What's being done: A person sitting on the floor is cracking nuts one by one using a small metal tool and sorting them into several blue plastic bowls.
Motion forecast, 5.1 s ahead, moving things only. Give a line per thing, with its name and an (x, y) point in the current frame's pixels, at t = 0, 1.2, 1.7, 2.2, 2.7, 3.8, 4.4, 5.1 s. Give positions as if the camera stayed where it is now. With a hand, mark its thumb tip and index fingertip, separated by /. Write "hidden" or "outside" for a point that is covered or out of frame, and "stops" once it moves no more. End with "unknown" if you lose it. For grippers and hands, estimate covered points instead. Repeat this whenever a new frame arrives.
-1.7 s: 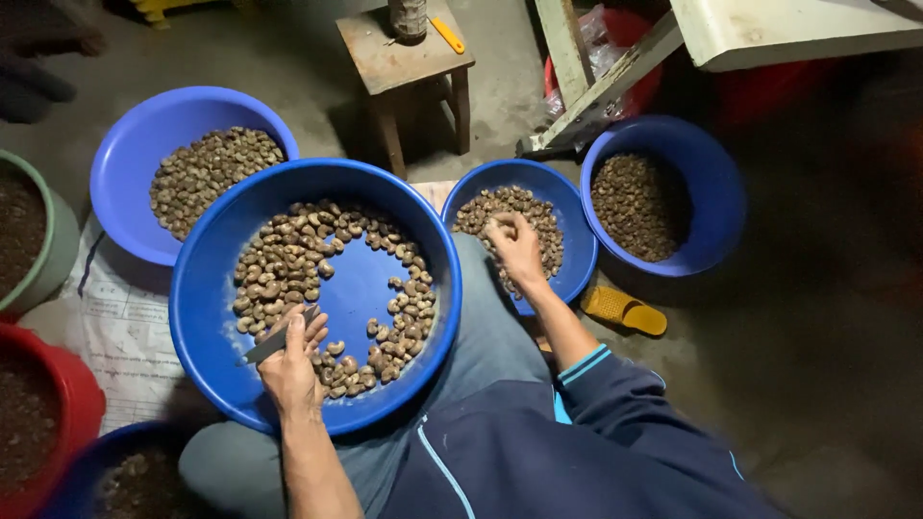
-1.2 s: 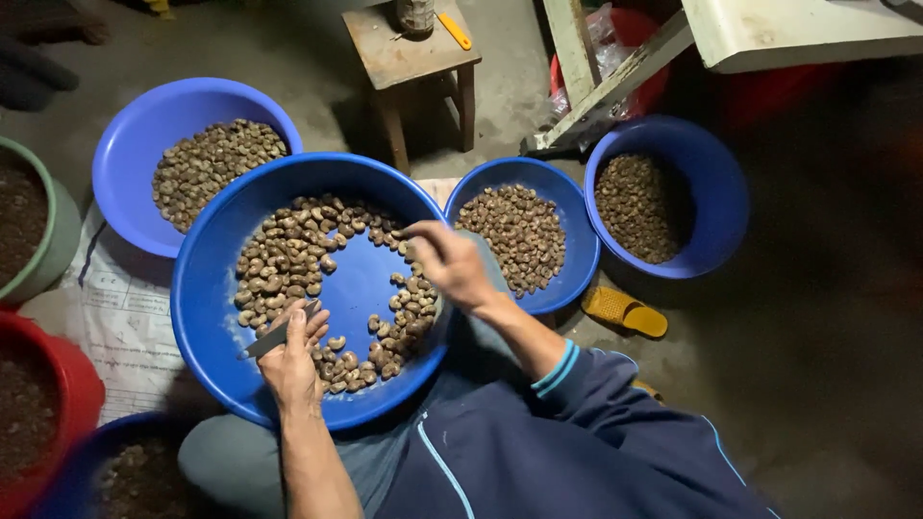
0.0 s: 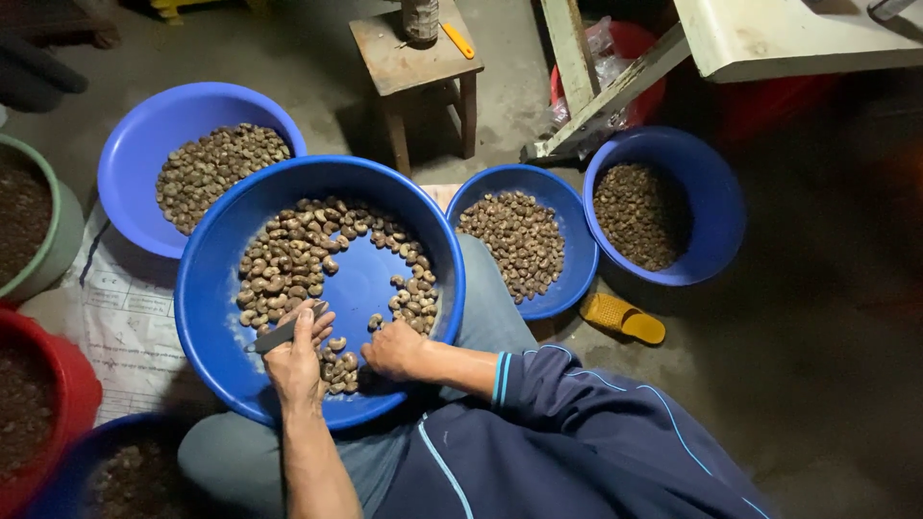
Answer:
right hand: (371, 352)/(381, 355) (344, 304)/(344, 301) (344, 304)/(345, 298) (346, 299)/(344, 294) (343, 306)/(344, 294) (344, 307)/(349, 295) (341, 300)/(338, 298) (477, 229)/(476, 215)

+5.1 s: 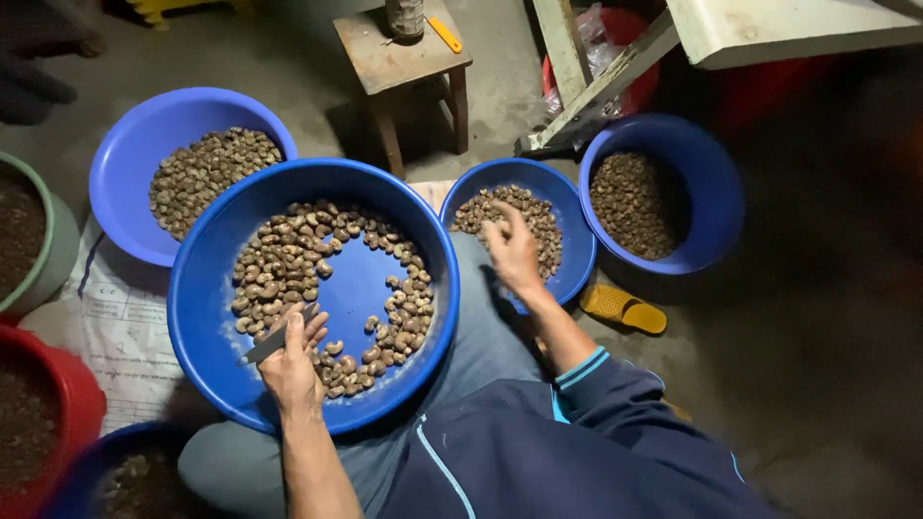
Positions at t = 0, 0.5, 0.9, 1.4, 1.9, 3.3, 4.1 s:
right hand: (464, 230)/(463, 216) (359, 340)/(346, 335) (363, 363)/(361, 359) (364, 370)/(368, 364) (331, 315)/(329, 313) (332, 319)/(326, 293) (328, 313)/(322, 310)

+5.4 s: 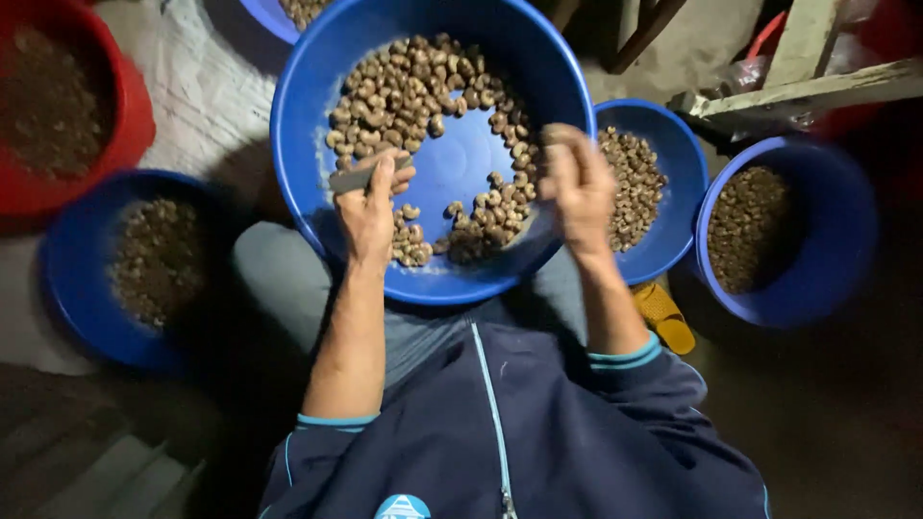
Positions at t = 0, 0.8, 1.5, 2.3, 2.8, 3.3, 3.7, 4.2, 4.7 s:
small metal knife: (366, 174) (390, 168) (403, 173) (407, 179) stops
left hand: (386, 163)/(395, 156) (410, 155)/(412, 147) (427, 164)/(431, 154) (438, 169)/(442, 158) (429, 168)/(433, 155) (431, 170)/(439, 157) (442, 171)/(448, 155) stops
right hand: (554, 149)/(552, 128) (476, 193)/(460, 175) (466, 200)/(466, 204) (461, 178)/(460, 169) (464, 180)/(462, 170) (467, 177)/(463, 166) (470, 175)/(462, 162) (463, 183)/(468, 163) (467, 187)/(472, 161)

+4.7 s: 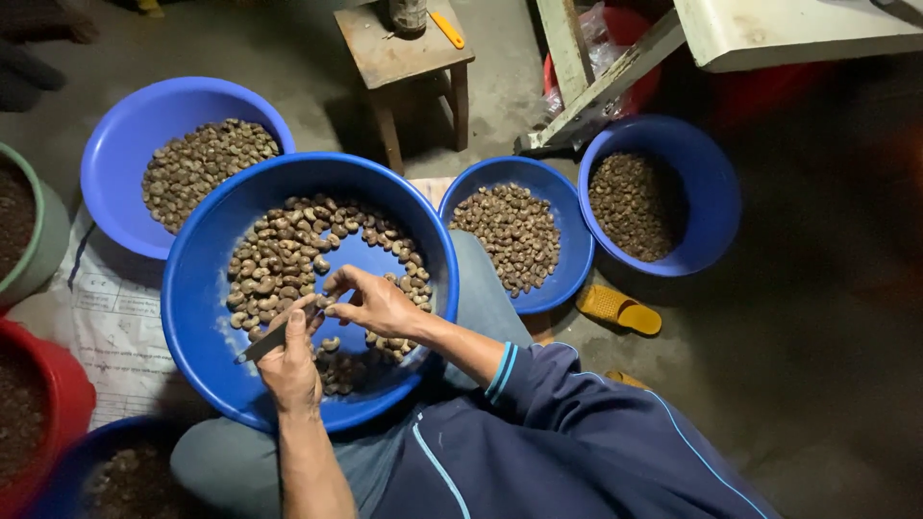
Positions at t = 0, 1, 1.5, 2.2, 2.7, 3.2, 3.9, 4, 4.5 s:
right hand: (331, 311)/(327, 289) (463, 220)/(466, 207) (362, 329)/(356, 323) (356, 330)/(362, 329) (351, 345)/(358, 345) (346, 355)/(349, 345) (333, 303)/(334, 307) (335, 301)/(335, 304) (337, 299)/(338, 298)

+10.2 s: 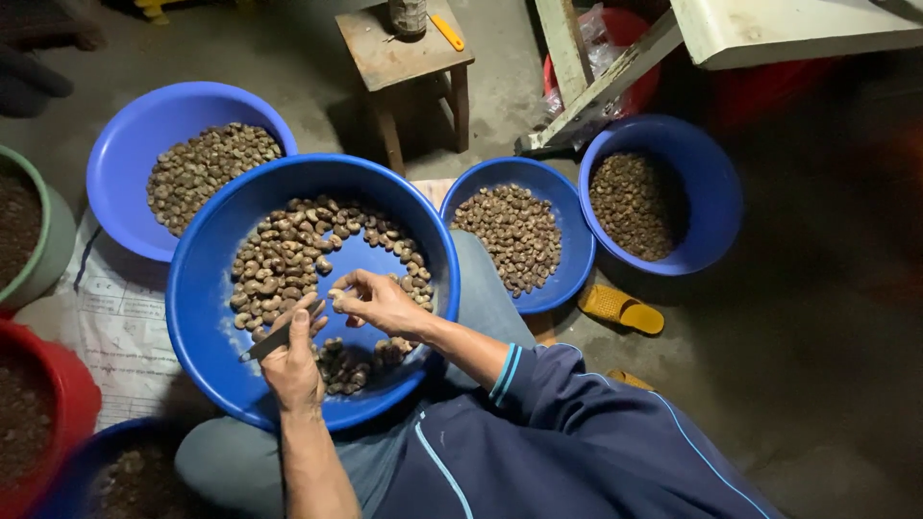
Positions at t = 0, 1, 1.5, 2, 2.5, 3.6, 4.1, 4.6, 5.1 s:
cashew nut: (336, 294) (476, 203) hidden hidden hidden hidden hidden hidden hidden
right hand: (338, 304)/(338, 289) (471, 209)/(478, 200) (384, 268)/(381, 251) (366, 343)/(366, 340) (367, 346)/(374, 344) (336, 304)/(336, 300) (336, 303)/(334, 294) (333, 311)/(333, 295) (331, 311)/(336, 299)

